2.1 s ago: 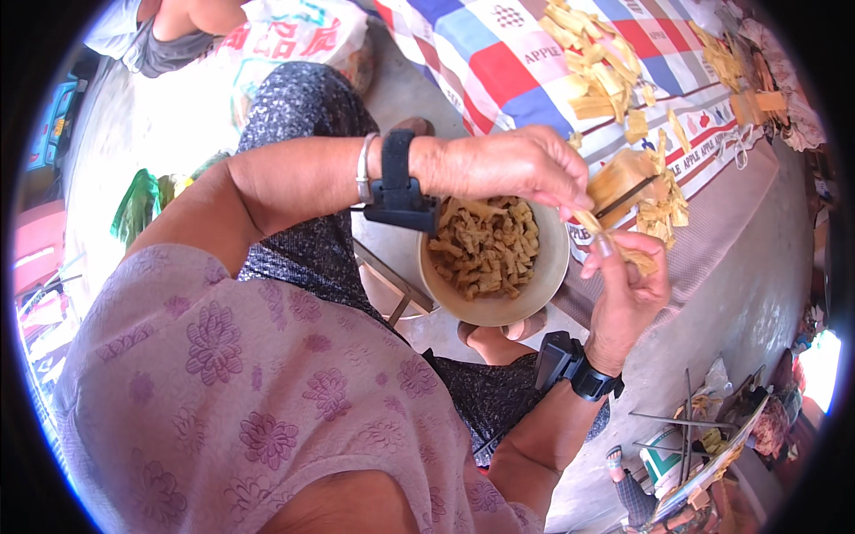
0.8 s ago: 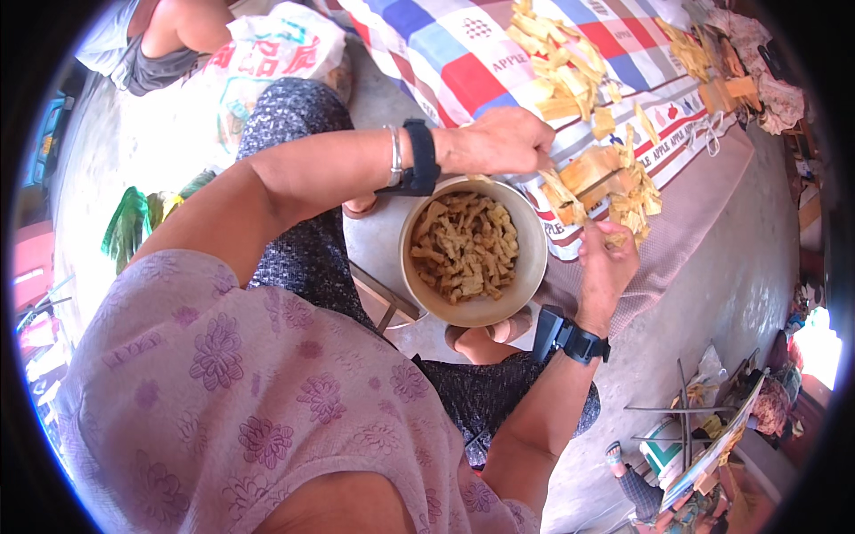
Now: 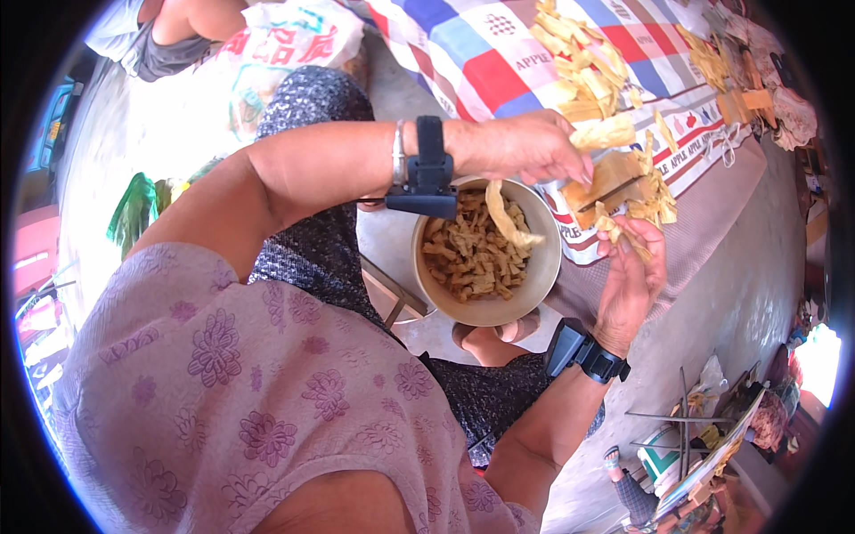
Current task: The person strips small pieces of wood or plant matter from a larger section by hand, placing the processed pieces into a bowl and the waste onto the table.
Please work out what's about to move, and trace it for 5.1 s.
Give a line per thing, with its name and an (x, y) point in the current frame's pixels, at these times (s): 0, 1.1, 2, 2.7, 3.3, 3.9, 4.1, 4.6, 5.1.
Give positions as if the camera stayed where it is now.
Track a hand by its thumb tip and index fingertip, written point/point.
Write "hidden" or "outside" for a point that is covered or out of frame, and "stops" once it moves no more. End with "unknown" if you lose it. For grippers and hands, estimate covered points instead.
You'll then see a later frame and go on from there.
long pale yellow strip: (588, 136) (600, 60) (496, 168) (578, 221) (572, 194) (568, 188) (561, 202) (559, 215) (566, 207)
left hand: (586, 181)/(586, 182) (596, 81)/(579, 82) (549, 241)/(566, 217) (566, 202)/(556, 198) (558, 219)/(549, 186) (587, 179)/(582, 182) (581, 199)/(579, 204) (548, 225)/(551, 214) (558, 216)/(564, 202)
right hand: (628, 238)/(634, 219) (660, 239)/(621, 221) (604, 212)/(604, 203) (589, 241)/(572, 253) (553, 224)/(573, 190) (574, 213)/(587, 196) (576, 219)/(580, 207) (554, 227)/(574, 196) (563, 224)/(574, 203)

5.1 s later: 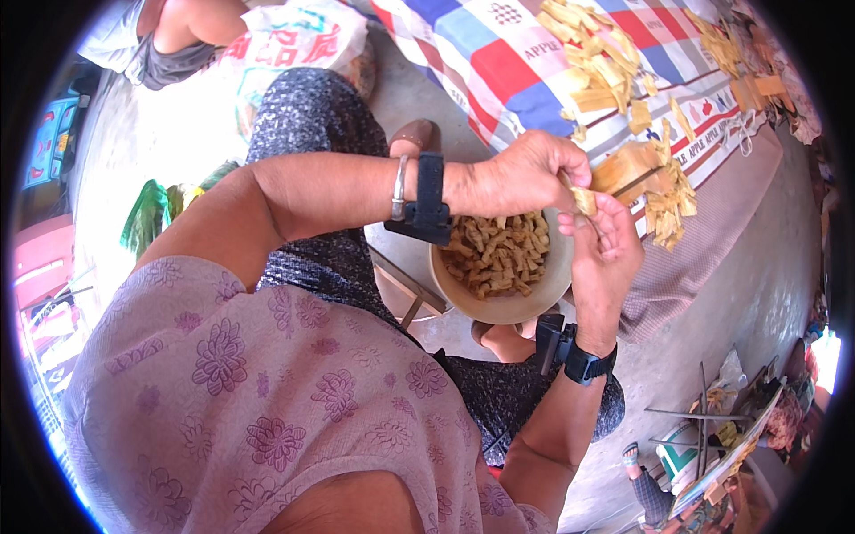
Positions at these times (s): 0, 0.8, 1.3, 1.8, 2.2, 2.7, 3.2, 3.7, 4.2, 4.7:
long pale yellow strip: (583, 200) (570, 211) (530, 203) (568, 209) (554, 220) (557, 214) (551, 167) (564, 202) (592, 226) (604, 202)
left hand: (575, 210)/(580, 196) (569, 218)/(572, 215) (565, 214)/(567, 215) (555, 203)/(551, 209) (555, 214)/(529, 213) (551, 206)/(539, 214) (571, 124)/(579, 132) (566, 188)/(562, 178) (578, 203)/(568, 201) (593, 211)/(581, 226)
right hand: (580, 218)/(590, 196) (573, 222)/(579, 221) (563, 213)/(563, 237) (622, 236)/(605, 268) (559, 239)/(589, 221) (577, 234)/(585, 225) (526, 206)/(536, 203) (563, 222)/(566, 217) (623, 230)/(591, 240) (605, 215)/(599, 190)

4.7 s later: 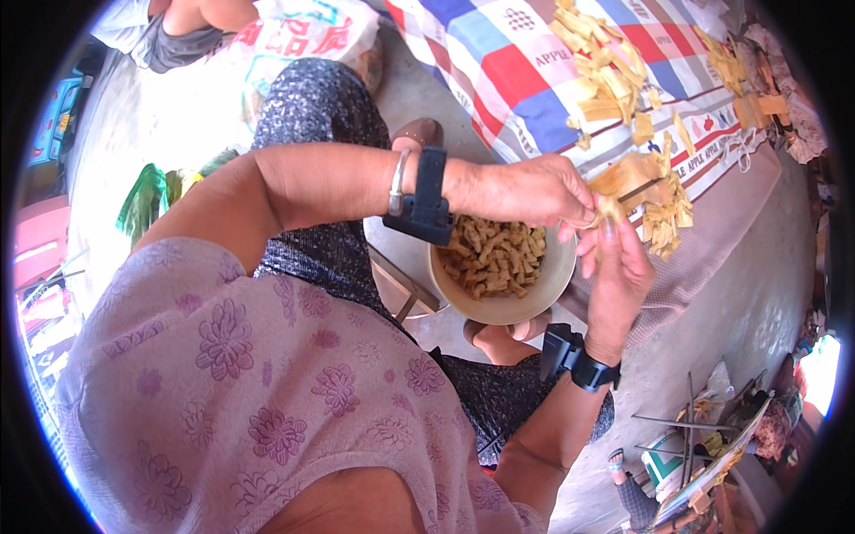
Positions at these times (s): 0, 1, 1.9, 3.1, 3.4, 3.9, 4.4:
long pale yellow strip: (605, 210) (575, 209) (581, 219) (581, 237) (586, 225) (585, 247) (586, 233)
left hand: (595, 218)/(582, 232) (587, 207)/(585, 212) (578, 222)/(582, 217) (567, 229)/(572, 238) (567, 208)/(560, 219) (562, 223)/(546, 233) (545, 220)/(536, 216)
right hand: (606, 223)/(601, 198) (589, 222)/(593, 206) (587, 228)/(590, 217) (612, 236)/(596, 265) (624, 238)/(606, 264) (563, 237)/(582, 228) (578, 234)/(592, 221)

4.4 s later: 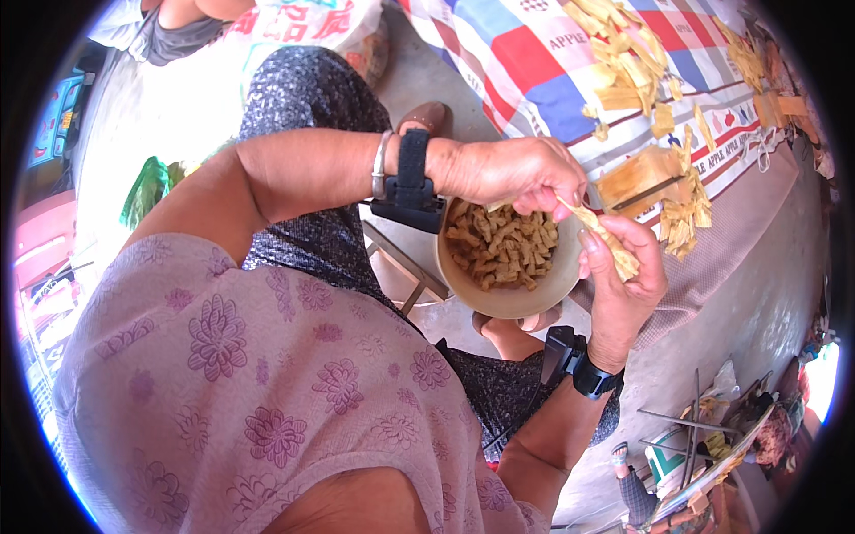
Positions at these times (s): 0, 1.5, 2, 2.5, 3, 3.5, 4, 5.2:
long pale yellow strip: (600, 232) (631, 185) (652, 200) (646, 200) (594, 214) hidden hidden hidden
long pale yellow strip: hidden hidden hidden hidden hidden hidden (526, 221) (586, 180)
left hand: (557, 217)/(548, 212) (620, 162)/(613, 159) (647, 184)/(647, 182) (637, 178)/(636, 174) (605, 200)/(592, 204) (571, 160)/(556, 167) (559, 165)/(547, 172) outside
right hand: (591, 233)/(607, 220) (642, 225)/(645, 231) (659, 215)/(661, 209) (648, 214)/(651, 207) (689, 259)/(699, 240) (484, 213)/(474, 197) (548, 241)/(548, 233) (593, 267)/(583, 278)

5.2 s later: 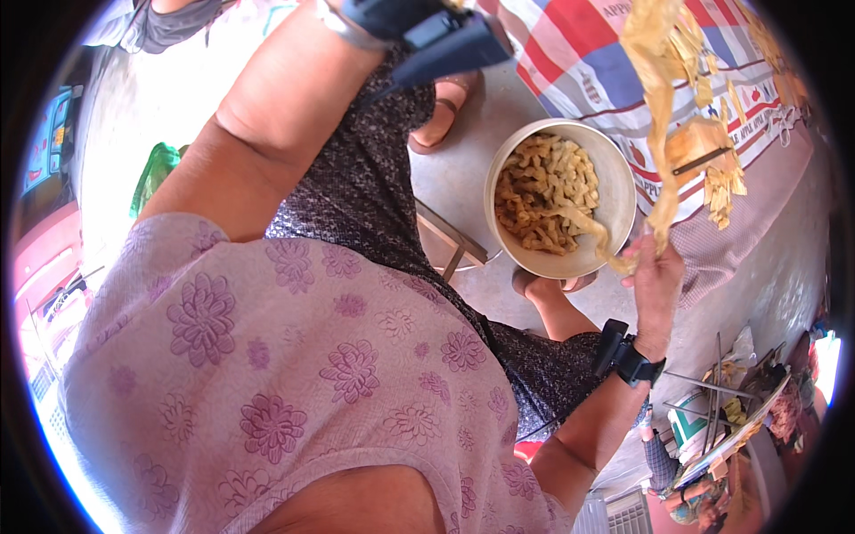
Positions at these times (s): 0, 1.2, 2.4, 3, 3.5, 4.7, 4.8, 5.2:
long pale yellow strip: (661, 147) (574, 56) (598, 114) (590, 119) (640, 170) (659, 250) (662, 247) (659, 193)
right hand: (647, 228)/(635, 239) (493, 205)/(511, 172) (578, 220)/(573, 212) (588, 225)/(582, 197) (626, 202)/(621, 173) (699, 229)/(665, 234) (697, 233)/(668, 234) (668, 239)/(655, 239)

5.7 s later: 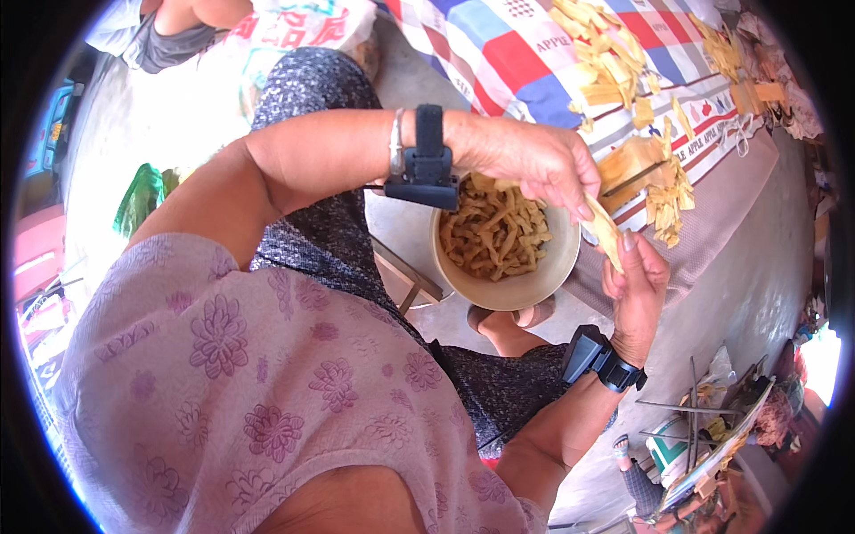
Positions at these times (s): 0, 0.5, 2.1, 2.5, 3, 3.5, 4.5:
long pale yellow strip: (604, 230) (606, 196) (581, 206) (604, 179) (592, 169) (588, 202) (592, 194)
left hand: (590, 215)/(578, 223) (596, 211)/(590, 188) (587, 191)/(579, 186) (591, 189)/(586, 192) (606, 157)/(604, 160) (586, 204)/(585, 199) (592, 204)/(591, 202)
right hand: (629, 233)/(605, 249) (603, 214)/(605, 185) (598, 213)/(585, 225) (601, 196)/(601, 172) (585, 194)/(609, 171) (594, 213)/(601, 187) (591, 214)/(599, 209)

